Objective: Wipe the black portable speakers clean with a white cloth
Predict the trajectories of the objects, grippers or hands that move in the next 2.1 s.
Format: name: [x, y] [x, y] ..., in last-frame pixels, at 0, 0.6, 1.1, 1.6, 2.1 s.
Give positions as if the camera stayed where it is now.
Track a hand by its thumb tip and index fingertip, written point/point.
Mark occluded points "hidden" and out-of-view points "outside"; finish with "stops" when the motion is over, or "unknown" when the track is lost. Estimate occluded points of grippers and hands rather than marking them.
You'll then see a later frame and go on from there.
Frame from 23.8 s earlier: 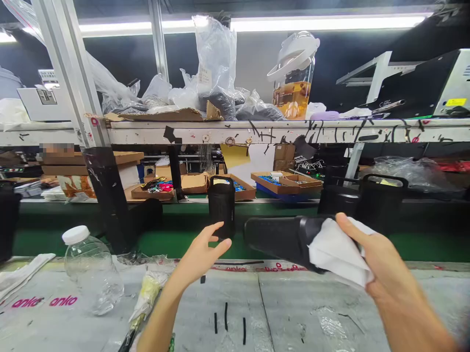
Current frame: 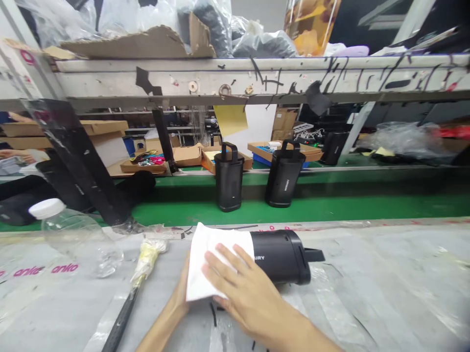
black portable speaker: [261, 258] [247, 258] [246, 256] [241, 241] [238, 242]
white cloth: [213, 259] [336, 258] [298, 224] [299, 211] [297, 214]
right hand: [223, 293]/[201, 265] [344, 232]/[342, 249] [298, 228]/[292, 233] [301, 223]/[291, 216] [298, 223]/[290, 216]

